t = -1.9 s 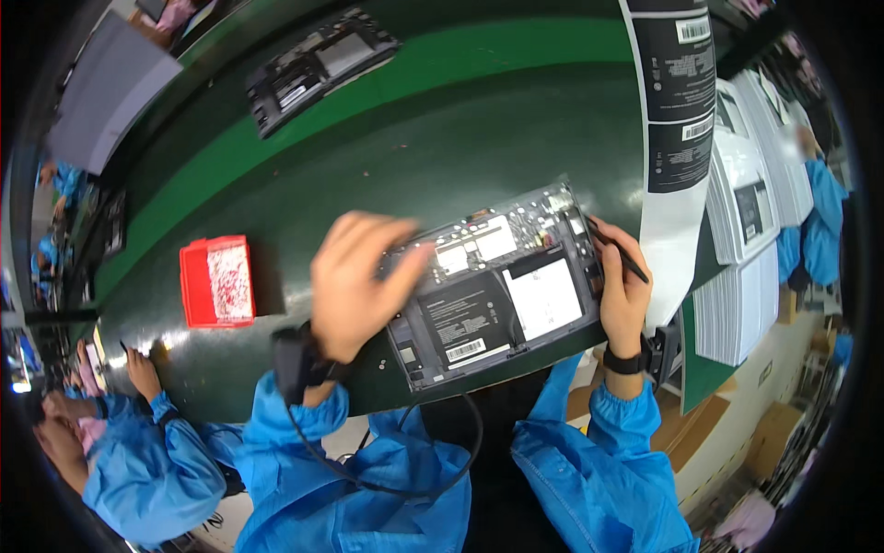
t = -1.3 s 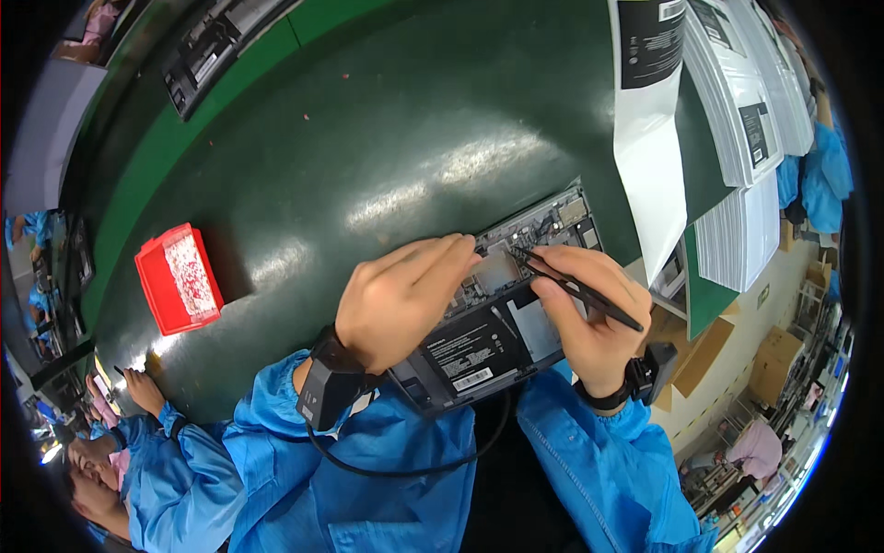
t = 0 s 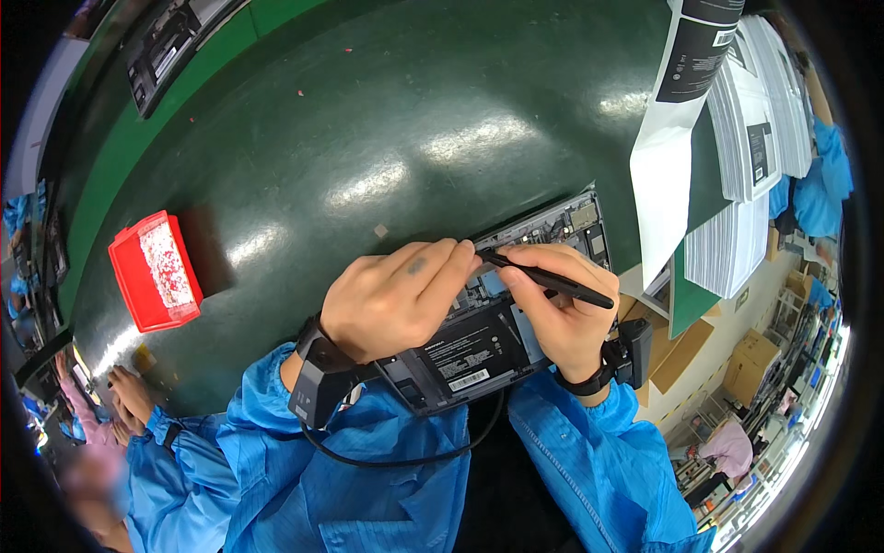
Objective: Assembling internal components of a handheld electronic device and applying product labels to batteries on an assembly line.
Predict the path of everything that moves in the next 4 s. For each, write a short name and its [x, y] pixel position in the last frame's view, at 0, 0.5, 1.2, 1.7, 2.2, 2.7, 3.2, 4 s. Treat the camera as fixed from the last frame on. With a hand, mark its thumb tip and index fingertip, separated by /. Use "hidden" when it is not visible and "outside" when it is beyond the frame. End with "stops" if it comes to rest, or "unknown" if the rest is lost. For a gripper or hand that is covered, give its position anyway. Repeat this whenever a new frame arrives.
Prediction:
open tablet with exposed battery and circuit board: [486, 304] [486, 303] [479, 301] [496, 307] [494, 299] [491, 303] [492, 297] [502, 296]
black tweezers: [548, 279] [553, 279] [570, 267] [542, 278] [579, 253] stops
left hand: [461, 271]/[463, 246] [446, 279]/[459, 246] [170, 280]/[151, 261] [449, 276]/[449, 256] [478, 260]/[477, 242] [478, 259]/[477, 241] [479, 250]/[470, 232] [484, 246]/[477, 230]
right hand: [504, 279]/[512, 251] [506, 281]/[510, 256] [526, 268]/[531, 242] [505, 274]/[505, 256] [542, 255]/[540, 236] [540, 252]/[540, 230] stops

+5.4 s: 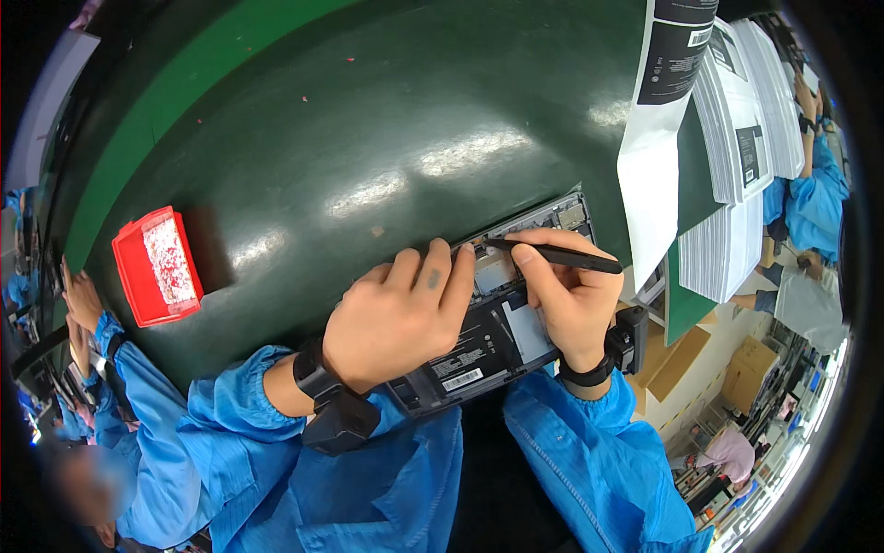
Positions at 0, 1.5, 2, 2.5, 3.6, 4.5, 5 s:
open tablet with exposed battery and circuit board: [477, 307] [507, 296] [686, 320] outside hidden hidden hidden
black tweezers: [555, 254] [589, 263] [568, 228] [583, 57] [527, 33] [551, 35] [544, 26]
left hand: [436, 293]/[456, 249] [316, 294]/[320, 289] [373, 318]/[342, 253] [245, 33]/[267, 19] [490, 54]/[497, 29] [490, 42]/[494, 32] [490, 44]/[498, 32]
right hand: [514, 255]/[515, 237] [533, 258]/[534, 237] [531, 231]/[522, 208] [564, 48]/[567, 40] [517, 26]/[505, 34] [530, 22]/[517, 24] [528, 24]/[517, 19]

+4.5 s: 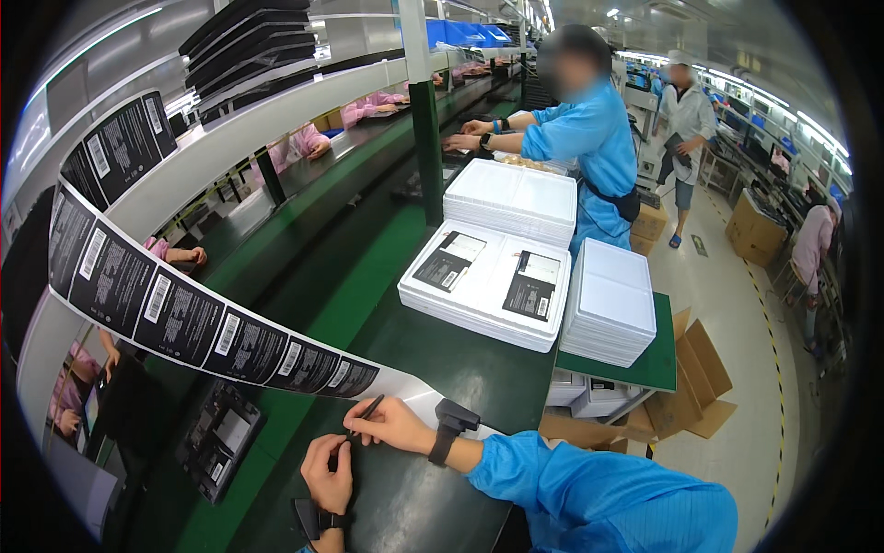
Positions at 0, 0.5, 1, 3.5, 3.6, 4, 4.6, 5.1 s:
left hand: [345, 447]/[341, 441] [346, 447]/[343, 438] [346, 447]/[343, 438] [347, 448]/[343, 442] [348, 448]/[343, 442] [336, 441]/[333, 438] [324, 479]/[322, 477] [306, 500]/[299, 494]

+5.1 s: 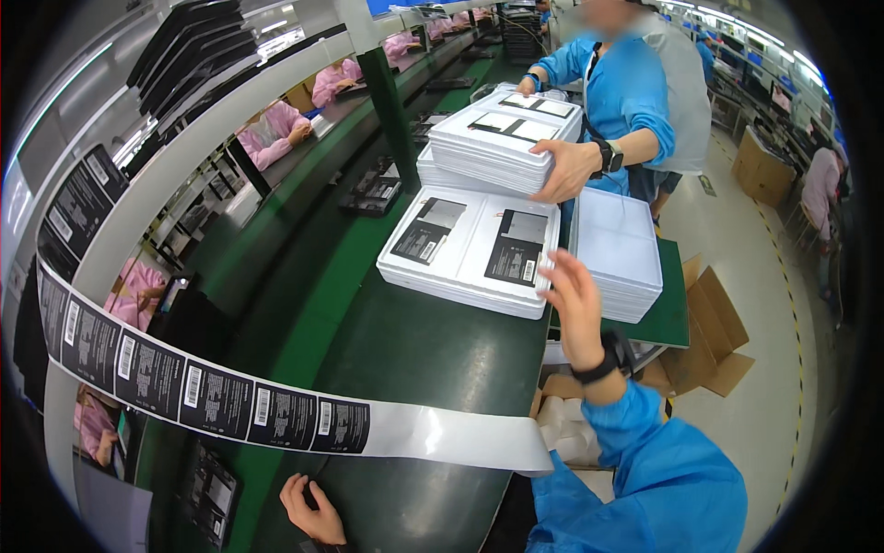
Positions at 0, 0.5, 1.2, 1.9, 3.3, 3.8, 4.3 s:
stack of white trays with unlabeled batteries: [506, 140] [504, 140] [502, 189] [497, 189] [480, 315] [482, 317] [490, 313]
dark smartphone: hidden [455, 490] [440, 329] hidden hidden hidden hidden
left hand: [313, 487]/[305, 481] [452, 490]/[453, 482] [465, 221]/[458, 225] [459, 217]/[447, 229] [396, 302]/[414, 307] [410, 306]/[415, 313] [326, 272]/[319, 255]
right hand: [557, 270]/[555, 255] [541, 138]/[534, 147] [535, 236]/[545, 214] [579, 137]/[566, 142] [621, 321]/[609, 308] [610, 340]/[599, 333] [571, 387]/[592, 351]

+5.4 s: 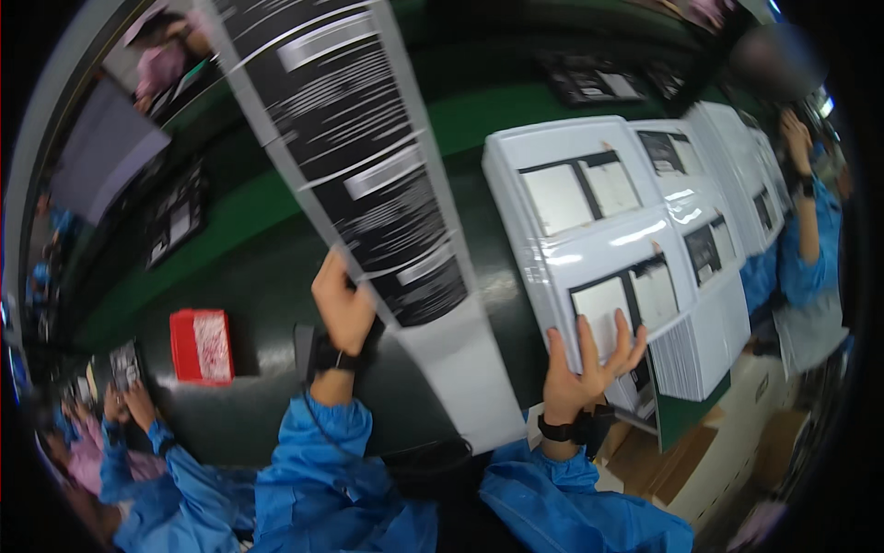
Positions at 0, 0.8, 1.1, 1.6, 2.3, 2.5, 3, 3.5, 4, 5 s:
open tablet with exposed battery and circuit board: [594, 79] [594, 79] [594, 79] [594, 79] [570, 78] [577, 69] [523, 80] [350, 242] [353, 317] [390, 392]
black tweezers: hidden [332, 184] [328, 189] [363, 217] hidden hidden hidden hidden [494, 358] [447, 376]
long strip of black battery labels: [380, 194] [558, 242] stops
left hand: [366, 270]/[353, 243] [328, 214]/[334, 217] [329, 218]/[334, 221] [329, 234]/[339, 229] [520, 113]/[519, 84] [519, 92]/[514, 70] [444, 79]/[449, 82] [279, 279]/[275, 250] [347, 271]/[334, 242] [388, 372]/[386, 358]
right hand: [551, 339]/[573, 325] [361, 369]/[358, 348] [408, 170]/[410, 164] [396, 199]/[389, 211] [352, 257]/[361, 241] [352, 255]/[360, 239] [367, 216]/[371, 197] [396, 219]/[398, 207] [449, 350]/[457, 340] [412, 375]/[418, 358]

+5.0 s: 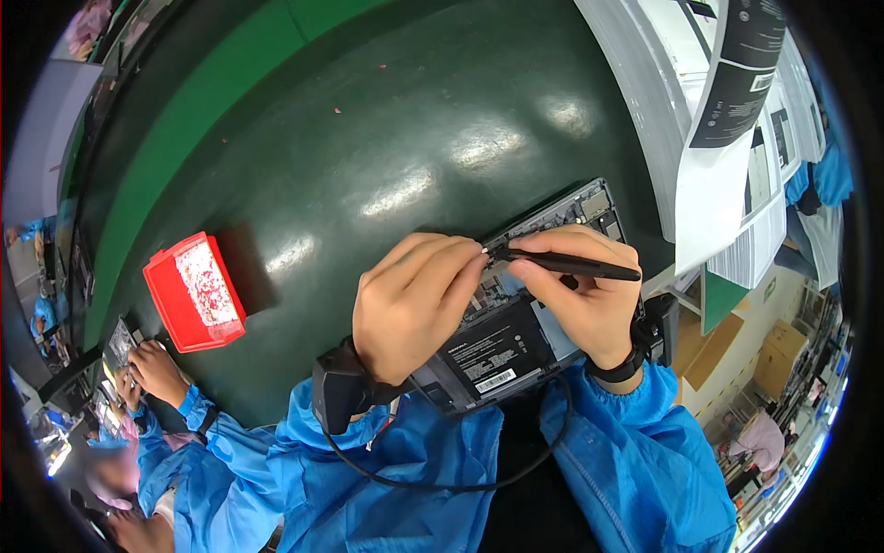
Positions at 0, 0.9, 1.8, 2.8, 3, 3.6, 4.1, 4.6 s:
black tweezers: [569, 263] [563, 275] [563, 277] [580, 246] [581, 248] [575, 242] stops
left hand: [471, 266]/[470, 246] [470, 270]/[474, 250] [473, 267]/[473, 247] [440, 273]/[429, 247] [475, 260]/[470, 241] [472, 257]/[466, 246] stops
right hand: [515, 265]/[521, 239] [511, 270]/[515, 249] [511, 274]/[513, 253] [538, 248]/[539, 227] [539, 251]/[537, 232] [531, 245]/[528, 228] stops

